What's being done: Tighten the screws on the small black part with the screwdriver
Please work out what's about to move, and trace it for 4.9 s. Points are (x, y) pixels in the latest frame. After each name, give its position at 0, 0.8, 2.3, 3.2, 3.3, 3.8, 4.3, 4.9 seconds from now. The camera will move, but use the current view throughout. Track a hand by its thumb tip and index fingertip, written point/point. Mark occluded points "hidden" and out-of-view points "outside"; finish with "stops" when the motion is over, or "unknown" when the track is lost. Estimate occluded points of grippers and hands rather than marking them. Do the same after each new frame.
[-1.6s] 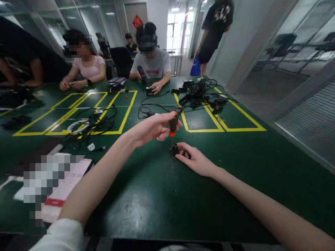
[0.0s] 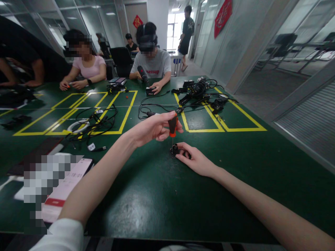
left hand: (179, 112)/(180, 128) (175, 107)/(178, 126) (179, 110)/(180, 127) (182, 118)/(182, 127) (181, 117)/(180, 128) (181, 115)/(182, 124) (178, 111)/(179, 127) (180, 120)/(171, 122)

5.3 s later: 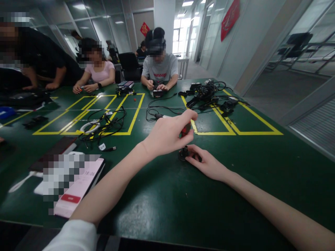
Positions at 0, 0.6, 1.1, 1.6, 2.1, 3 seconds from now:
orange and black screwdriver: (185, 130) (185, 129) (187, 131) (190, 136) (187, 135) (186, 133)
left hand: (190, 131)/(194, 122) (189, 133)/(195, 115) (196, 136)/(187, 131) (174, 117)/(180, 134) (184, 142)/(181, 146) (182, 162)/(181, 153)
right hand: (185, 157)/(181, 152) (184, 158)/(181, 152) (182, 148)/(187, 147) (178, 147)/(188, 151) (179, 147)/(178, 139) (182, 147)/(180, 137)

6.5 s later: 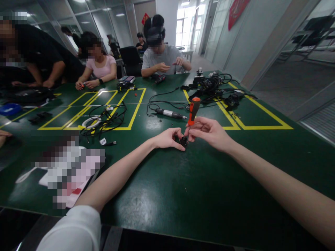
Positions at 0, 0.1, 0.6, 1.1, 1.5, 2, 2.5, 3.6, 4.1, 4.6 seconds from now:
orange and black screwdriver: (193, 116) (195, 117) (195, 118) (193, 117) (195, 118) (197, 121) (194, 116) (190, 118) (190, 119) (192, 122)

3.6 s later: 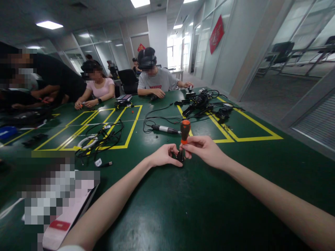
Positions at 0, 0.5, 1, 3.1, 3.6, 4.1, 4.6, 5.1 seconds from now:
orange and black screwdriver: (185, 135) (185, 136) (186, 139) (189, 135) (187, 136) (188, 141) (191, 140) (189, 139)
right hand: (180, 148)/(181, 149) (180, 149)/(182, 150) (180, 153)/(182, 151) (181, 149)/(183, 149) (183, 149)/(180, 149) (181, 154)/(184, 156) (181, 154)/(184, 154) (182, 156)/(184, 151)

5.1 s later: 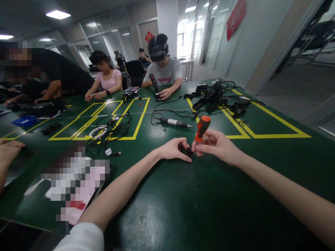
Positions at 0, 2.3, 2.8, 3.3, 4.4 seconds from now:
right hand: (193, 149)/(194, 144) (192, 145)/(195, 145) (195, 143)/(194, 141) (195, 142)/(193, 142) (193, 148)/(195, 144)

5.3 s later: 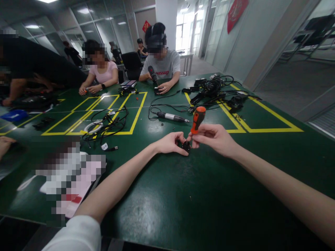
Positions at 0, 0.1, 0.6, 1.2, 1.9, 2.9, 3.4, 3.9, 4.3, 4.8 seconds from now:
left hand: (189, 157)/(182, 144) (189, 157)/(182, 144) (189, 157)/(182, 144) (187, 159)/(186, 143) (182, 157)/(183, 144) (187, 144)/(184, 145) (189, 144)/(185, 146) (188, 145)/(185, 146) stops

